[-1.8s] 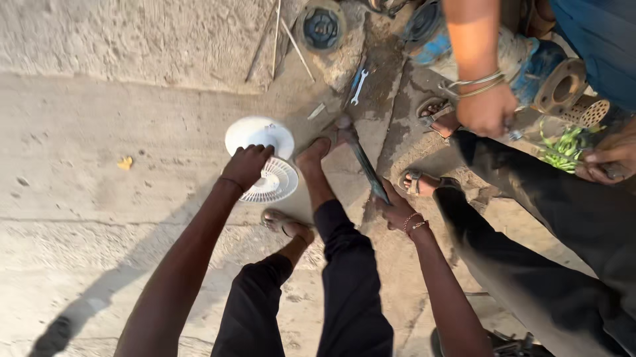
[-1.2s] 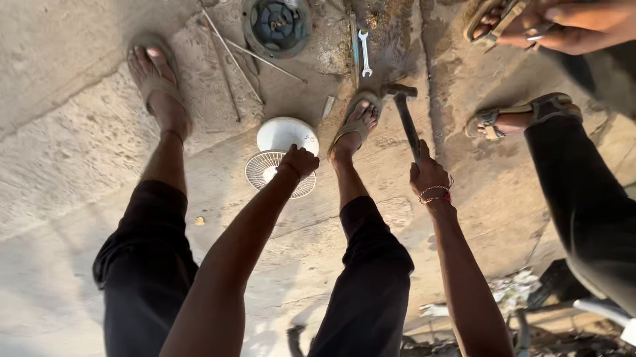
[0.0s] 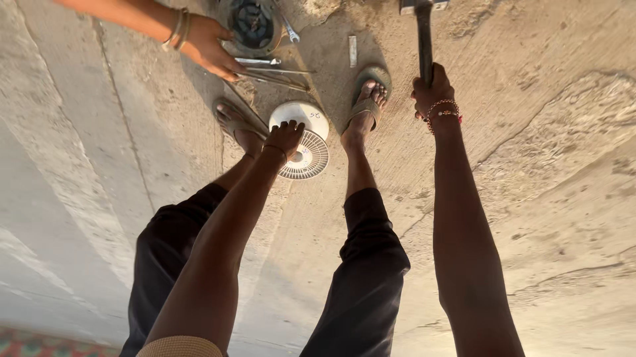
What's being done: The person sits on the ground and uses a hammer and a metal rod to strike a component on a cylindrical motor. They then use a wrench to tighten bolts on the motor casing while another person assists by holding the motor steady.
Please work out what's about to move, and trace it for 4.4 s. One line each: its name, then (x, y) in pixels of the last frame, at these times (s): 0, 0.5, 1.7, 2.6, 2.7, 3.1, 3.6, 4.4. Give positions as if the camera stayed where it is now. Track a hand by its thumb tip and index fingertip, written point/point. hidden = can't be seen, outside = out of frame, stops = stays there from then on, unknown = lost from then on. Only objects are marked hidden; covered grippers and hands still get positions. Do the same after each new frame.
sledge hammer with dark handle: (424, 38) (432, 85) (414, 99) (354, 107) (341, 106) (335, 72) (342, 69) (310, 136)
white plastic spool-shaped stool: (299, 140) (292, 147) (246, 138) stops
left hand: (304, 140)/(306, 121) outside outside (360, 76)/(375, 54) (345, 74)/(354, 57) (329, 0)/outside outside outside
right hand: (412, 75)/(420, 66) (430, 101)/(424, 103) (405, 107)/(412, 116) (336, 55)/(344, 63) (332, 51)/(335, 61) (355, 42)/(335, 40) (348, 48)/(344, 55) (293, 128)/(308, 118)

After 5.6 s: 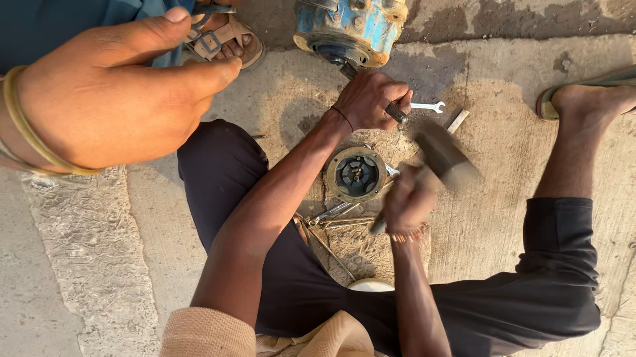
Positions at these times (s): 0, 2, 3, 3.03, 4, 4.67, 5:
sledge hammer with dark handle: (422, 171) (488, 199) (485, 222) (487, 224) (634, 286) (405, 194) (418, 195)
flat metal chisel rod: (374, 93) (385, 89) (383, 91) (383, 91) (381, 92) (387, 110) (382, 93)
left hand: (402, 106)/(395, 108) (413, 96)/(397, 102) (398, 106)/(403, 96) (398, 107)/(403, 96) (408, 96)/(403, 93) (405, 125)/(411, 114) (398, 108)/(403, 98)
right hand: (432, 181)/(428, 176) (461, 197)/(460, 197) (465, 220)/(449, 233) (468, 222)/(450, 234) outside (393, 192)/(393, 201) (402, 194)/(400, 205)

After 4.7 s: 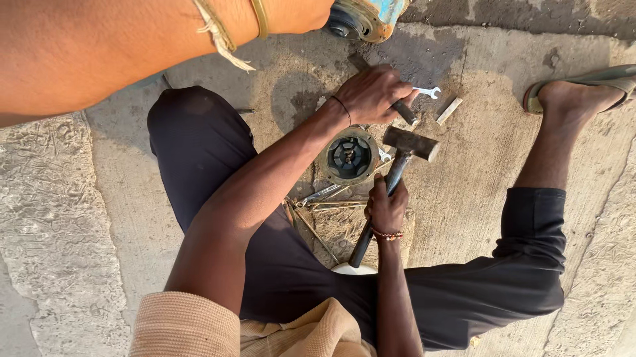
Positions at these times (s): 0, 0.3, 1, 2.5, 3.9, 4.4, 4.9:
sledge hammer with dark handle: (395, 178) (409, 179) (415, 166) (388, 169) (414, 139) (420, 151) (420, 151)
flat metal chisel rod: (384, 90) (380, 72) (377, 73) (342, 79) stops
left hand: (399, 108)/(406, 97) (394, 90)/(400, 80) (391, 91)/(393, 84) (361, 95)/(361, 95) (338, 17)/(327, 18) (368, 31)/outside outside
right hand: (382, 176)/(382, 185) (393, 177)/(390, 188) (429, 176)/(430, 170) (374, 168)/(372, 174) (409, 147)/(414, 138) (347, 67)/(354, 58) (321, 24)/(338, 38)

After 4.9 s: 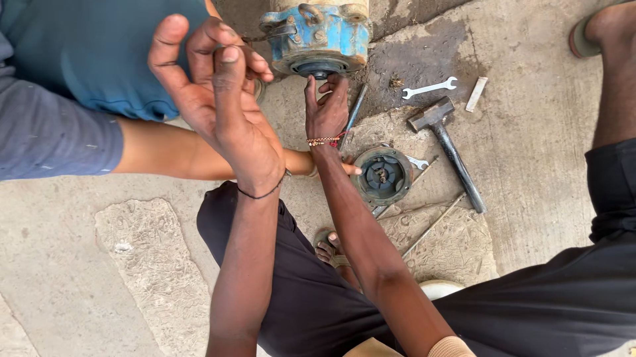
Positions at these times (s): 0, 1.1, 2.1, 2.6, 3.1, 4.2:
left hand: (233, 54)/(188, 34) (237, 62)/(207, 35) (264, 63)/(235, 37) (258, 81)/(232, 50) (295, 114)/(288, 101) (289, 84)/(286, 89)
right hand: (308, 73)/(328, 77) (334, 72)/(307, 82) (315, 94)/(316, 79) (309, 117)/(308, 104) (318, 137)/(313, 125) (318, 172)/(320, 154)

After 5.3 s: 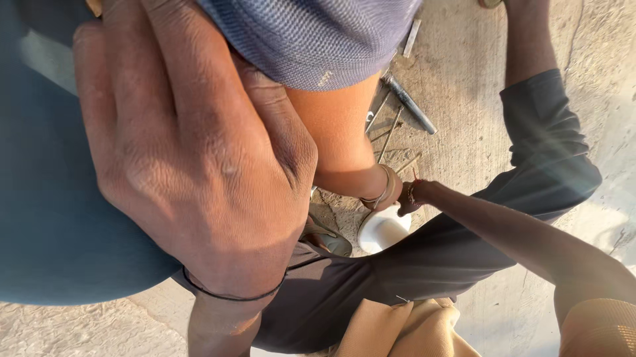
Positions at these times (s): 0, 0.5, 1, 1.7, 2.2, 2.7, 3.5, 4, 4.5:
white plastic spool-shaped stool: (386, 232) (386, 232) (386, 232) (393, 241) (394, 247) (368, 217) stops
silver open-ended wrench: (351, 106) (351, 106) (351, 106) (351, 106) (351, 106) (351, 106) (351, 106) (341, 91) (338, 89)
left hand: (240, 89)/(167, 7) (269, 75)/(233, 60) (390, 138)/(359, 156) (385, 190)/(373, 189) (393, 158)/(385, 133) (284, 8)/outside outside outside outside
right hand: (397, 218)/(390, 202) (343, 177)/(339, 175) (343, 180)/(337, 167) outside outside (357, 98)/(372, 82) (369, 91)/(371, 83) (346, 109)/(345, 99) (348, 107)/(342, 101)

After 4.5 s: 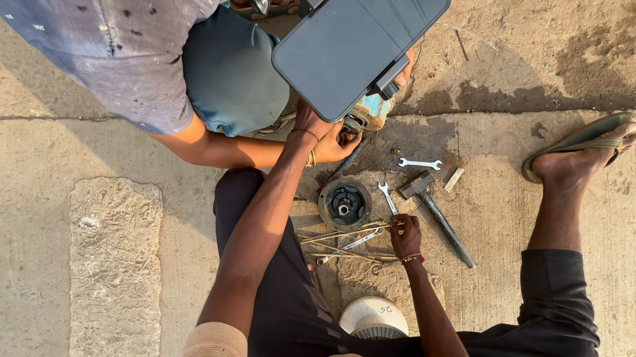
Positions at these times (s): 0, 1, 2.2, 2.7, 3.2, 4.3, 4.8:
silver open-ended wrench: (389, 200) (387, 207) (387, 207) (387, 207) (387, 207) (383, 229) (378, 228)
left hand: (344, 103)/(336, 95) (349, 110)/(341, 101) (329, 130)/(333, 120) unknown
right hand: (393, 218)/(391, 212) (395, 227)/(412, 201) (389, 237)/(400, 206) (376, 247)/(390, 225) (385, 238)/(395, 226) (387, 235)/(388, 237) (366, 215)/(381, 199)

